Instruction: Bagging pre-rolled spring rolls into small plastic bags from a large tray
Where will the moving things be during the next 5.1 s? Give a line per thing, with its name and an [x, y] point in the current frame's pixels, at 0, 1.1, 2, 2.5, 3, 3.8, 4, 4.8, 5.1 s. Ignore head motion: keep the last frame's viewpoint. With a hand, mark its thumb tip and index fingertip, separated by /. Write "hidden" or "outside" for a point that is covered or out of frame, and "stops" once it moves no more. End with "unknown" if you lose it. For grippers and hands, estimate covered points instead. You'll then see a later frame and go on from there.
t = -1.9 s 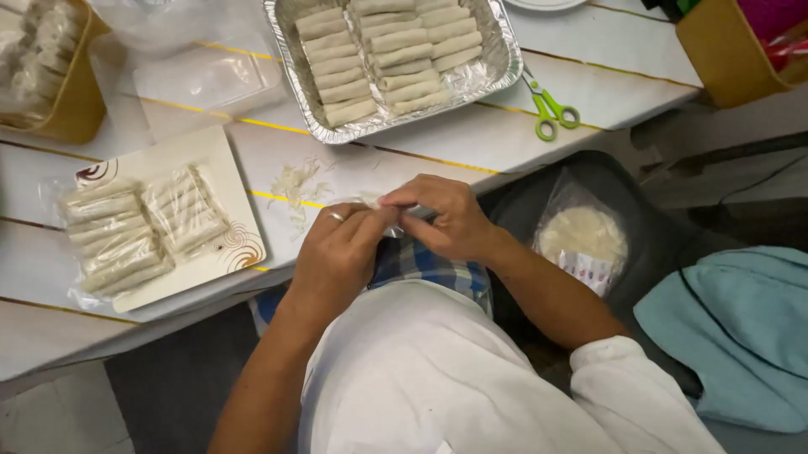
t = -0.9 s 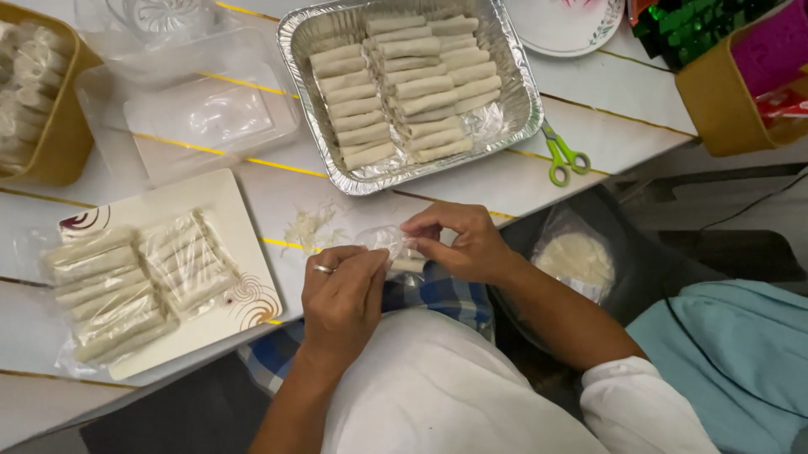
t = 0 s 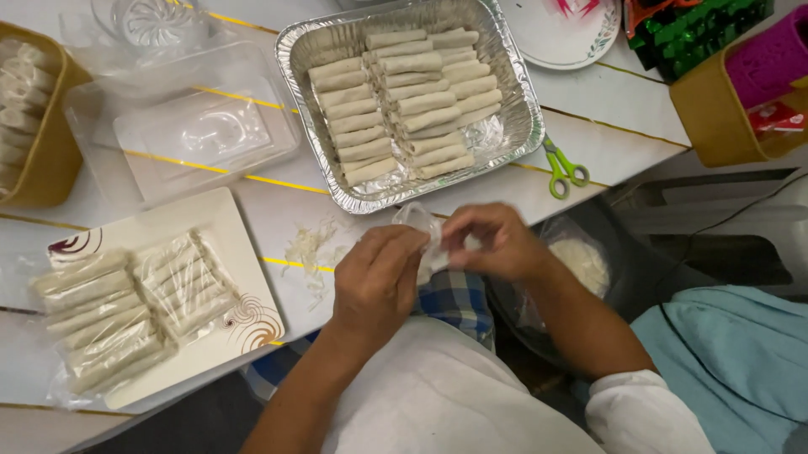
small clear plastic bag of spring rolls: [423, 242] [413, 254] [412, 254] [414, 256] [412, 253] [422, 251] [424, 254] [434, 271] [448, 281]
uncooked spring roll: hidden hidden hidden hidden hidden [390, 53] [417, 84] [456, 208] [486, 214]
left hand: [418, 238]/[427, 236] [424, 274]/[432, 272] [425, 272]/[427, 271] [423, 272]/[424, 274] [411, 265]/[414, 266] [412, 251]/[416, 248] [409, 253]/[413, 249] [417, 252]/[424, 248] [446, 239]/[451, 240]
right hand: [444, 264]/[442, 239] [378, 57]/[365, 50] [345, 87]/[326, 98] [358, 81]/[339, 88] [367, 84]/[336, 77] [381, 63]/[383, 46] [411, 94]/[415, 73] [461, 212]/[457, 178] [493, 221]/[491, 196]

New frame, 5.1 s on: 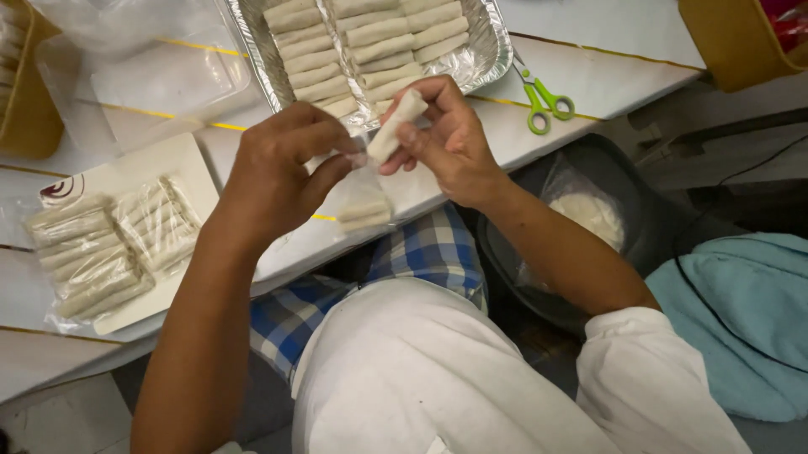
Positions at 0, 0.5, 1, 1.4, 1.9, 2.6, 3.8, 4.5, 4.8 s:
small clear plastic bag of spring rolls: [361, 199] [387, 190] [388, 202] [393, 206] [397, 205] [400, 206] [415, 188] [389, 198] [390, 198]
uncooked spring roll: [395, 126] [453, 122] [431, 161] [434, 168] [435, 166] [435, 174] [466, 179] [458, 222] [457, 215]
left hand: [357, 155]/[358, 155] [394, 169]/[397, 161] [390, 188]/[392, 180] [386, 178]/[392, 176] [390, 166]/[398, 170] [406, 167]/[413, 168] [388, 218]/[378, 169] [437, 234]/[431, 223] [452, 238]/[439, 221]
right hand: [398, 130]/[403, 108] [454, 129]/[469, 104] [426, 172]/[442, 144] [436, 174]/[444, 143] [428, 176]/[439, 142] [423, 186]/[427, 155] [463, 174]/[468, 173] [446, 220]/[452, 205] [444, 216]/[452, 196]

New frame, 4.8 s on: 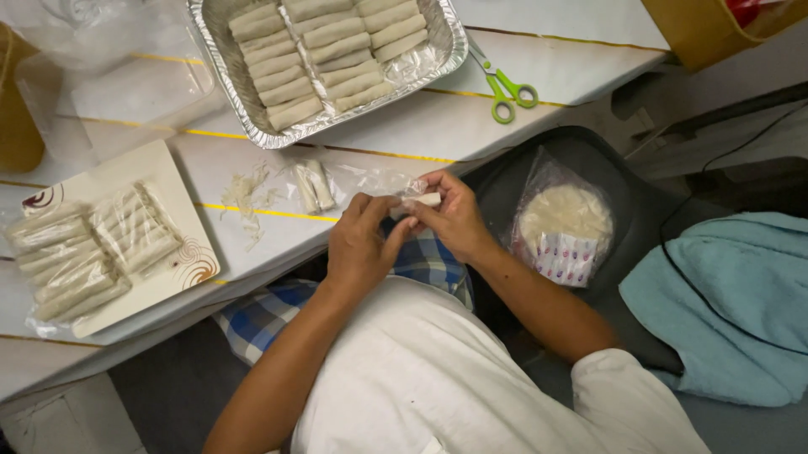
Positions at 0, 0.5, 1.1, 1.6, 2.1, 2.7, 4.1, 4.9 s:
small clear plastic bag of spring rolls: [350, 188] [337, 181] [313, 187] [321, 188] [321, 189] [320, 190] [327, 204] [331, 204]
uncooked spring roll: [418, 202] [418, 169] [362, 77] [368, 76] [360, 76] stops
left hand: [411, 223]/[397, 207] [340, 194]/[340, 194] [322, 207]/[322, 214] [338, 213]/[336, 217] [336, 214]/[335, 219] [340, 219]/[338, 221] [348, 237]/[332, 224] [333, 225]/[326, 220]
right hand: [406, 203]/[415, 185] [410, 177]/[415, 159] [348, 85]/[364, 79] [360, 94]/[365, 77] [356, 88]/[361, 79] [374, 120]/[374, 101] [358, 239]/[362, 216] [368, 221]/[361, 220]

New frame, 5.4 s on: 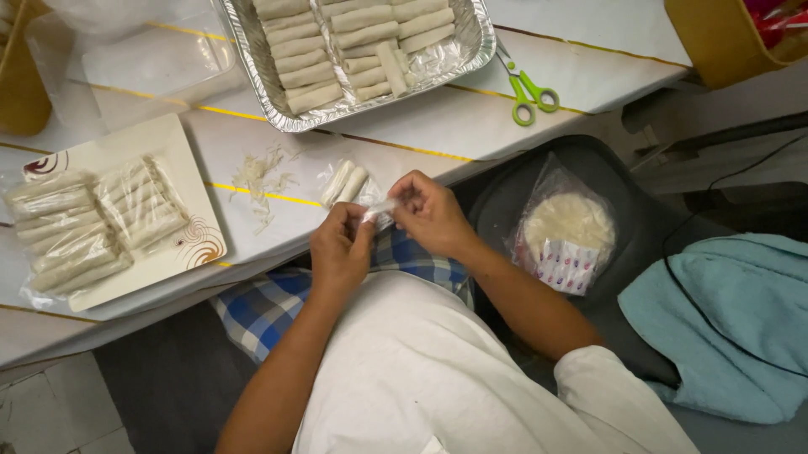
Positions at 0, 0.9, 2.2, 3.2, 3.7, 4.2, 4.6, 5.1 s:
uncooked spring roll: [391, 69] [390, 67] [402, 218] [375, 201] [367, 203] [355, 203] [353, 185] [356, 190]
left hand: [369, 219]/[366, 219] [372, 217]/[365, 218] [383, 216]/[374, 216] [391, 226]/[388, 226] [410, 241]/[407, 241] [405, 244]/[400, 246] [400, 246]/[390, 243] [396, 246]/[390, 241]
right hand: [394, 210]/[393, 196] [387, 84]/[407, 68] [406, 232]/[412, 220] [393, 221]/[400, 205] [382, 226]/[393, 188] [365, 225]/[371, 187] [368, 213]/[368, 176] [385, 198]/[385, 194]

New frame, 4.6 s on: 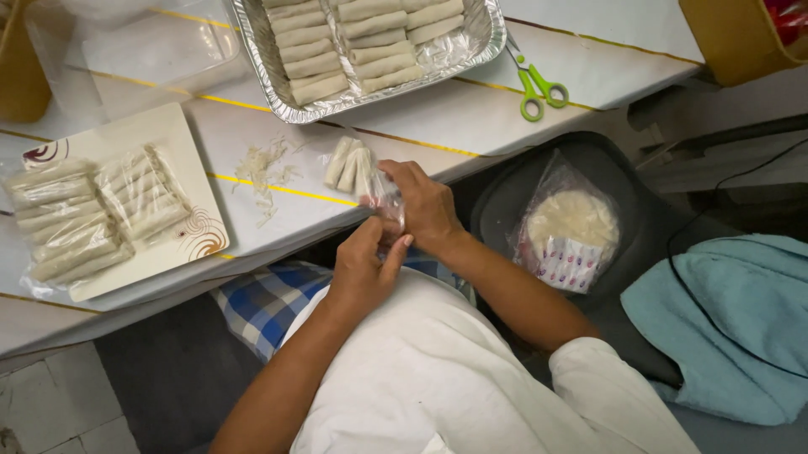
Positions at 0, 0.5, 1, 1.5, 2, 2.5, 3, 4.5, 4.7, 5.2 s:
small clear plastic bag of spring rolls: [362, 178] [367, 182] [365, 184] [366, 185] [362, 183] [357, 180] [345, 175] [337, 166] stops
uncooked spring roll: [362, 175] [364, 181] [366, 180] [363, 180] [360, 178] [357, 175] [344, 171] [341, 164] stops
left hand: [409, 238]/[399, 235] [405, 239]/[398, 233] [390, 243]/[384, 228] [402, 251]/[399, 243] [397, 244]/[392, 238] [383, 228]/[380, 225] [362, 219]/[362, 222] [346, 201]/[346, 204] stops
right hand: [376, 204]/[378, 166] [394, 189]/[394, 185] [377, 204]/[381, 187] [369, 196]/[382, 182] [367, 195]/[382, 177] [420, 172]/[413, 126] outside outside outside outside

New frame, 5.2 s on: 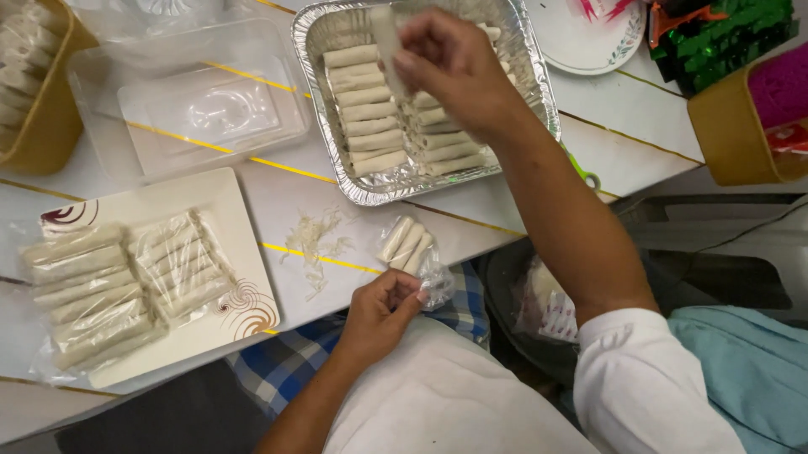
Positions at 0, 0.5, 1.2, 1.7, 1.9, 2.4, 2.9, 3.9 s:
small clear plastic bag of spring rolls: [414, 256] [420, 254] [444, 267] [440, 267] [440, 268] [441, 268] stops
uncooked spring roll: [418, 253] [421, 253] [445, 266] stops
uncooked spring roll: [388, 50] [491, 233] [471, 310] [452, 294] [456, 286] stops
left hand: [425, 294]/[422, 294] [437, 301]/[434, 294] [461, 319]/[458, 304] [475, 328]/[484, 319] [474, 325]/[481, 319] [475, 326]/[484, 321] [482, 331]/[487, 329] [489, 334]/[489, 331]
right hand: [391, 59]/[397, 52] [498, 244]/[494, 221] [482, 324]/[478, 275] [463, 307]/[463, 268] [470, 299]/[467, 271] [461, 312]/[462, 274] [445, 306]/[450, 266] [443, 307]/[450, 275]

